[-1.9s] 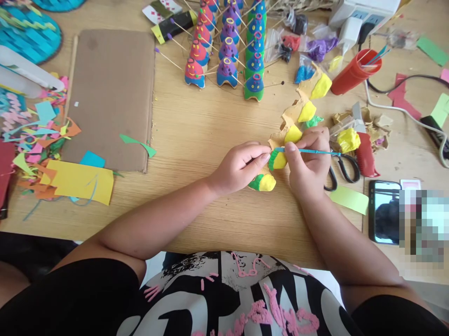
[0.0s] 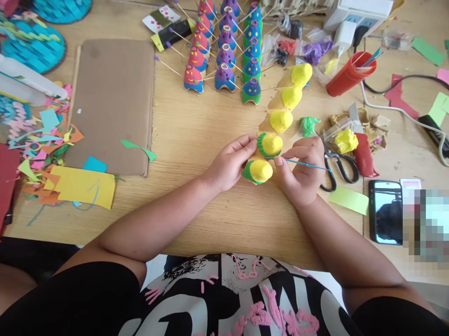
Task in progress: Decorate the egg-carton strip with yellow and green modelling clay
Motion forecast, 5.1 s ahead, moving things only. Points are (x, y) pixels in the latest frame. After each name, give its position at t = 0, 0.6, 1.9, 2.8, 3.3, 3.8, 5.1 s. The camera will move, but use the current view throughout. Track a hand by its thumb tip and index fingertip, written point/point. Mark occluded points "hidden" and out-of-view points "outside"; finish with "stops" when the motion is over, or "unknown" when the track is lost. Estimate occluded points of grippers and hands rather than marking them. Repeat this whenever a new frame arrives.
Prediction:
egg-carton strip with yellow and green clay: (279, 120) (281, 123) (281, 127) (287, 124) (290, 127) (291, 129) (270, 141)
thin blue sculpting tool: (302, 163) (303, 161) (307, 158) (300, 151) (310, 143) (308, 143) (298, 148)
left hand: (261, 137)/(263, 148) (262, 139)/(263, 147) (262, 138)/(263, 145) (263, 139)/(265, 145) (271, 147)/(270, 154) (264, 148)/(267, 154) (257, 135)/(270, 145)
right hand: (272, 161)/(279, 157) (272, 159)/(280, 157) (275, 156)/(280, 157) (300, 144)/(291, 153) (307, 140)/(293, 149) (308, 139)/(297, 151) (285, 153)/(284, 157)

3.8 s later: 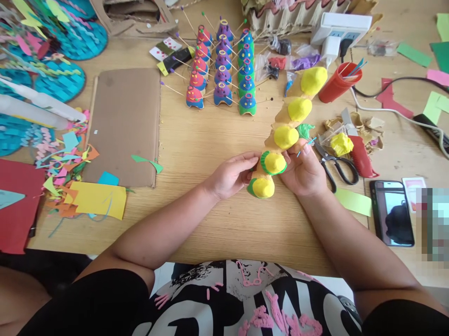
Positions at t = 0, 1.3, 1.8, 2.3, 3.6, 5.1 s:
egg-carton strip with yellow and green clay: (284, 137) (266, 149) (255, 140) (252, 136) (247, 140) (248, 140)
thin blue sculpting tool: (302, 149) (292, 155) (289, 159) (285, 164) (280, 174) (280, 175)
left hand: (260, 156)/(264, 161) (253, 144)/(267, 152) (244, 137)/(260, 141) (238, 133)/(255, 146) (234, 130)/(255, 137) (235, 130)/(257, 142)
right hand: (301, 146)/(293, 157) (279, 160)/(280, 163) (275, 166)/(277, 165) (268, 171)/(273, 168) (257, 184)/(263, 178) (258, 177)/(263, 176)

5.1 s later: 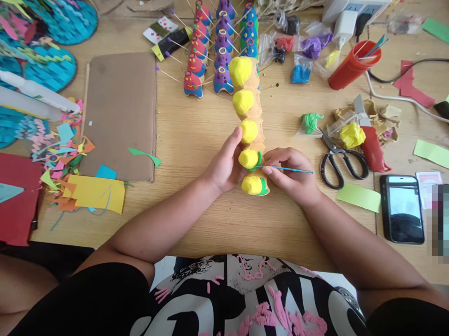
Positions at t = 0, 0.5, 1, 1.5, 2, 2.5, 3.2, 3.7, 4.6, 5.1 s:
thin blue sculpting tool: (285, 169) (286, 167) (286, 166) (288, 165) (288, 165) (290, 164) stops
right hand: (261, 171)/(267, 170) (262, 168)/(270, 170) (264, 168)/(270, 168) (264, 164)/(272, 166) (265, 167)/(271, 165) (266, 163)/(272, 163) (267, 162)/(273, 163) stops

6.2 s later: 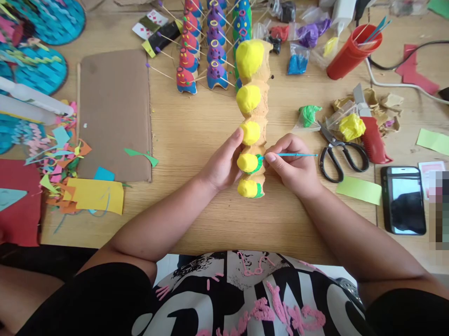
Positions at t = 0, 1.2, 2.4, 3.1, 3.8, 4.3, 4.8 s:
left hand: (240, 124)/(263, 132) (241, 120)/(269, 132) (243, 125)/(264, 145) (241, 125)/(261, 147) (243, 126)/(263, 145) (241, 123)/(264, 144) (238, 120)/(263, 141)

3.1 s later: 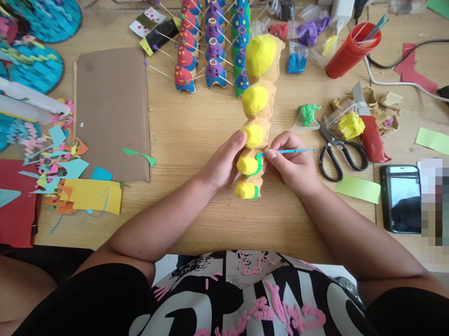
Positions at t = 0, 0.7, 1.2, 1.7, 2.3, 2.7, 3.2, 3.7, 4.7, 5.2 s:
thin blue sculpting tool: (288, 151) (287, 151) (286, 152) (286, 151) (292, 154) (291, 158) (287, 169) (282, 173) (287, 160) (288, 160)
left hand: (240, 123)/(260, 146) (242, 124)/(262, 144) (240, 122)/(263, 143) (236, 119)/(262, 139) (240, 122)/(261, 131) (241, 126)/(262, 132) (238, 128)/(259, 129) (237, 131)/(254, 130) (234, 128)/(252, 131) (245, 143)/(258, 138)
right hand: (265, 150)/(273, 152) (266, 151)/(273, 153) (266, 153)/(272, 154) (265, 152)/(271, 154) (267, 151)/(276, 155) (266, 152)/(273, 159) (263, 159)/(267, 164) (259, 163)/(261, 167) (262, 148)/(265, 161) (259, 159)/(264, 168)

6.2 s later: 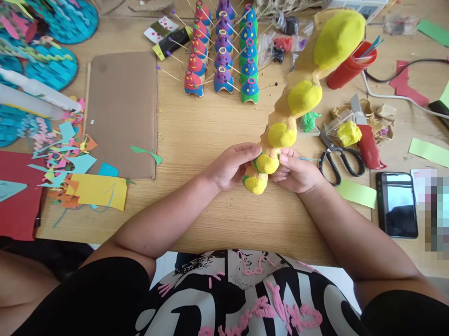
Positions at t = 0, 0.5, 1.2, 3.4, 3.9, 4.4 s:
egg-carton strip with yellow and green clay: (280, 134) (280, 138) (280, 137) (271, 120) (269, 117) (274, 122)
right hand: (279, 154)/(284, 165) (280, 155)/(285, 165) (279, 153)/(284, 164) (279, 147)/(272, 156) (277, 149)/(271, 155) (280, 143)/(269, 154)

